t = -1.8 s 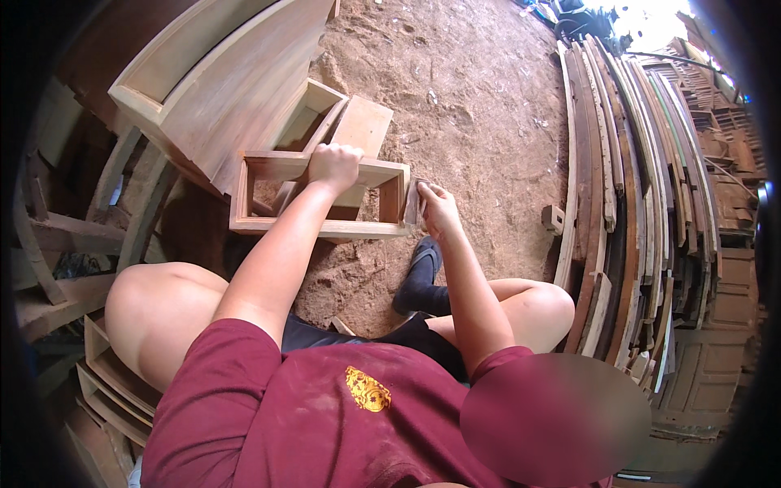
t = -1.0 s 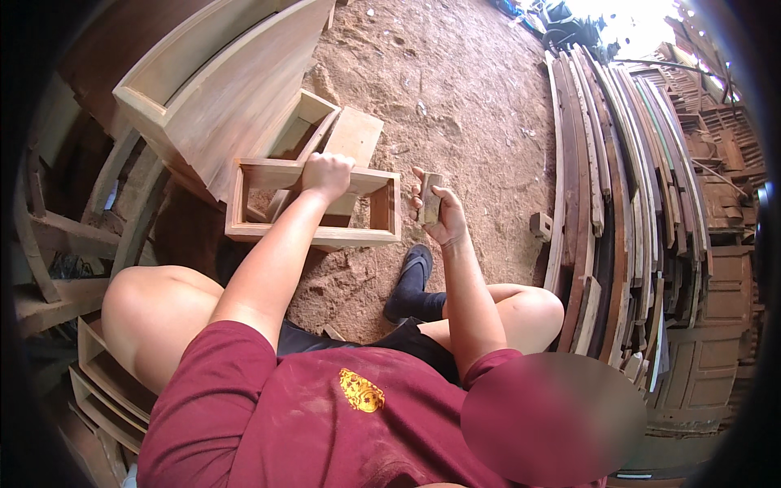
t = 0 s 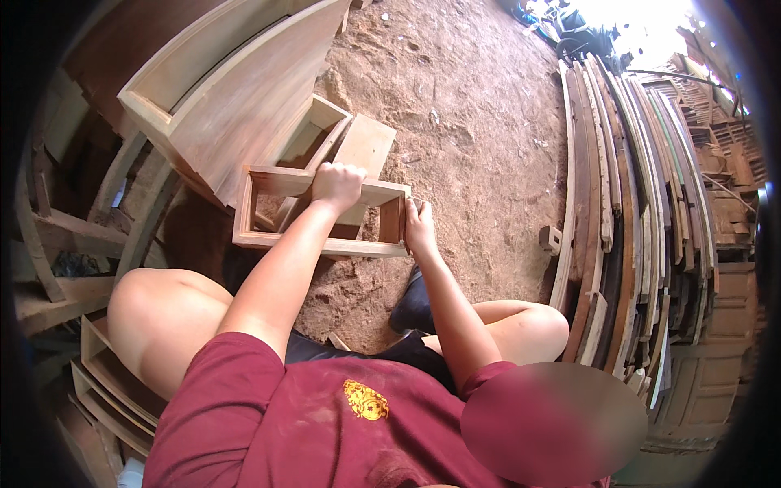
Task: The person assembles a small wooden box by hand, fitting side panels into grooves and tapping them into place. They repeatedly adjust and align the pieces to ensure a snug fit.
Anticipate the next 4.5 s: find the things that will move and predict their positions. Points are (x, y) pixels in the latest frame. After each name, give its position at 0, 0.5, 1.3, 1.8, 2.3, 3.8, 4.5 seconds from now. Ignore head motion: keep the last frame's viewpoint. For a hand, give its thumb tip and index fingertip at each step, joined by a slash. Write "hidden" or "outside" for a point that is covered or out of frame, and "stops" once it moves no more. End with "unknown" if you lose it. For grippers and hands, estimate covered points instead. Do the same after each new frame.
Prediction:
folded piece of sandpaper: (409, 220) (409, 212) (413, 218) (414, 207) (416, 206) (411, 205) (413, 193)
right hand: (410, 196)/(412, 201) (411, 192)/(409, 194) (414, 195)/(413, 191) (416, 182)/(423, 174) (413, 185)/(425, 171) (410, 182)/(412, 167) (415, 176)/(415, 164)

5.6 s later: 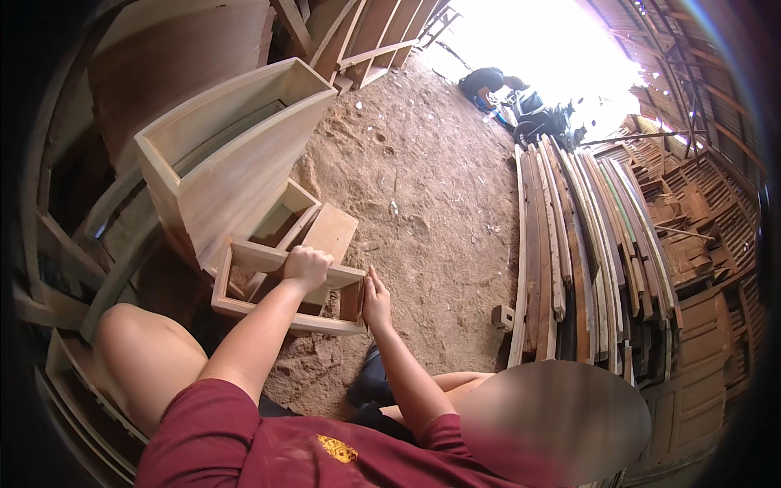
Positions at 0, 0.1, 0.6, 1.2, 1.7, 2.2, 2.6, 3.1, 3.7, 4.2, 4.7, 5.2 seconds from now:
folded piece of sandpaper: (366, 293) (369, 284) (370, 280) (364, 295) (366, 294) (371, 277) (367, 272) (368, 275) (368, 291) (373, 284) stops

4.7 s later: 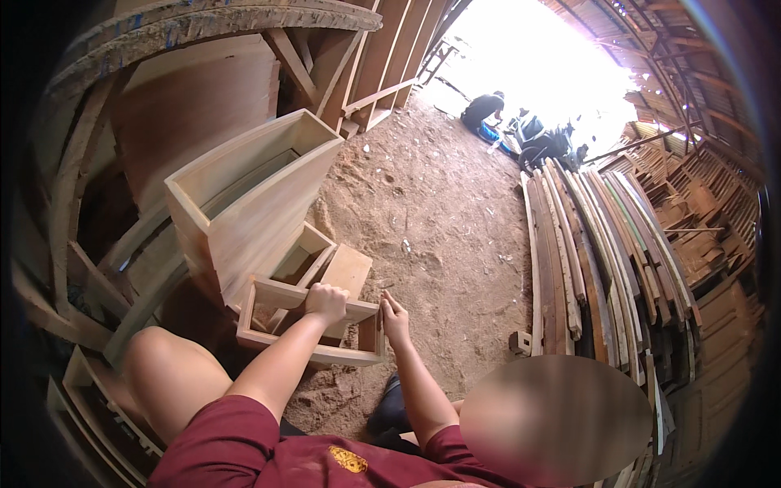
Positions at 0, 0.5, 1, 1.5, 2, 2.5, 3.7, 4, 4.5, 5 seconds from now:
small open wooden box frame: (312, 321) (311, 322) (308, 322) (306, 324) (306, 325) (308, 325) (308, 324) (304, 321) (307, 320) (296, 319)
folded piece of sandpaper: (383, 312) (382, 315) (379, 316) (379, 323) (379, 330) (382, 359) (377, 323) (376, 317) (439, 316) (419, 298)
left hand: (340, 302)/(340, 302) (339, 300)/(339, 301) (336, 300)/(337, 301) (336, 300)/(336, 301) (335, 300)/(335, 301) (337, 300)/(337, 301) (344, 308)/(338, 301) (346, 312)/(335, 299) (352, 309)/(327, 265) (314, 315)/(300, 278)
right hand: (382, 301)/(385, 292) (382, 302)/(384, 294) (379, 303)/(381, 293) (379, 311)/(382, 300) (378, 313)/(382, 303) (382, 343)/(386, 330) (378, 306)/(383, 297) (374, 309)/(379, 299) (430, 315)/(414, 305) (413, 304)/(396, 286)

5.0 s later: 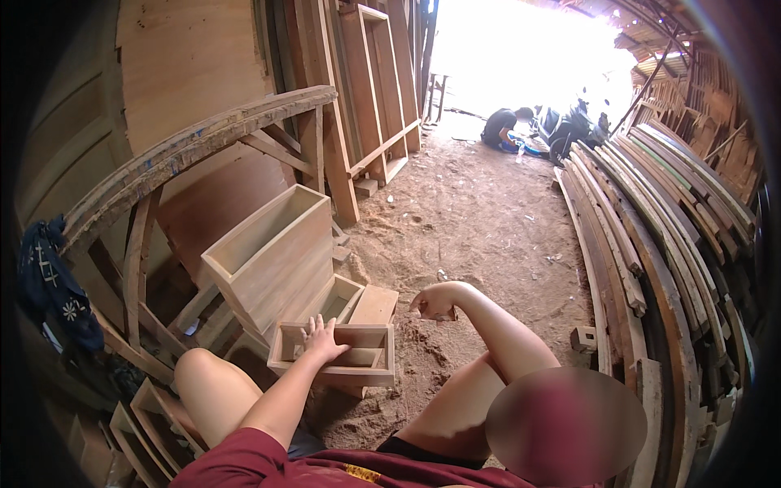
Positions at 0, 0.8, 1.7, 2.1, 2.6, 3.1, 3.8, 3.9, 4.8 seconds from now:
folded piece of sandpaper: (434, 314) (449, 319) (420, 325) (411, 324) (401, 325) (409, 328) (403, 327) (411, 328) (396, 326)
left hand: (347, 346)/(331, 318) (331, 335)/(334, 328) (336, 328)/(338, 327) (337, 328)/(339, 329) (339, 328)/(339, 330) (349, 333)/(343, 331) (339, 330)/(342, 332) stops
right hand: (427, 319)/(413, 307) (440, 324)/(439, 324) (413, 329)/(414, 325) (405, 330)/(409, 328) (394, 333)/(398, 325) (404, 336)/(403, 331) (398, 334)/(399, 329) (404, 334)/(405, 330) (390, 331)/(393, 330)

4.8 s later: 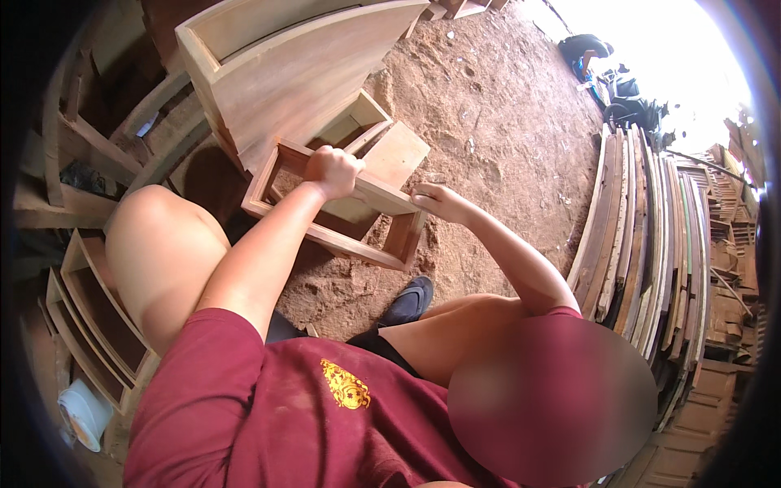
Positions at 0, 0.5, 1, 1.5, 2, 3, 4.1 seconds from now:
small open wooden box frame: (336, 205) (335, 205) (336, 206) (335, 205) (335, 205) (357, 220) (360, 188)
folded piece of sandpaper: (419, 195) (419, 196) (421, 198) (409, 191) (431, 202) (488, 233) (420, 246)
left hand: (350, 172)/(356, 172) (350, 172)/(355, 174) (355, 172)/(356, 173) (351, 173)/(355, 172) (350, 173)/(357, 173) (378, 234)/(384, 210) (313, 239)/(334, 208)
right hand: (412, 200)/(410, 195) (415, 200)/(411, 196) (418, 201)/(416, 196) (404, 195)/(399, 187) (424, 210)/(417, 202) (477, 231)/(479, 226) (414, 225)/(413, 226)

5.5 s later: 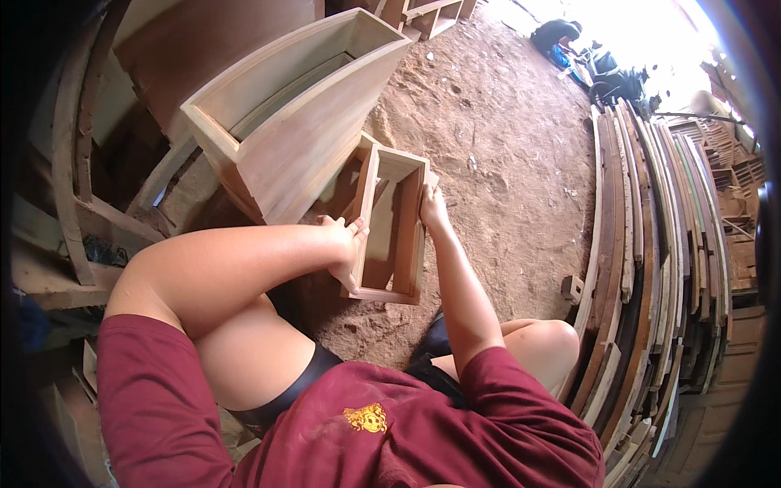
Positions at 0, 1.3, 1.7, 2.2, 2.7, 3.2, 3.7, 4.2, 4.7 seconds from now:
folded piece of sandpaper: (431, 183) (425, 163) (431, 176) (435, 176) (432, 172) (440, 175) (437, 179) (441, 197) (464, 267)
right hand: (427, 180)/(431, 187) (429, 151)/(430, 160) (434, 170)/(440, 162) (434, 168)/(441, 160) (430, 168)/(440, 155) (443, 165)/(463, 154) (437, 169)/(443, 169) (446, 173)/(439, 178) (485, 260)/(476, 254)

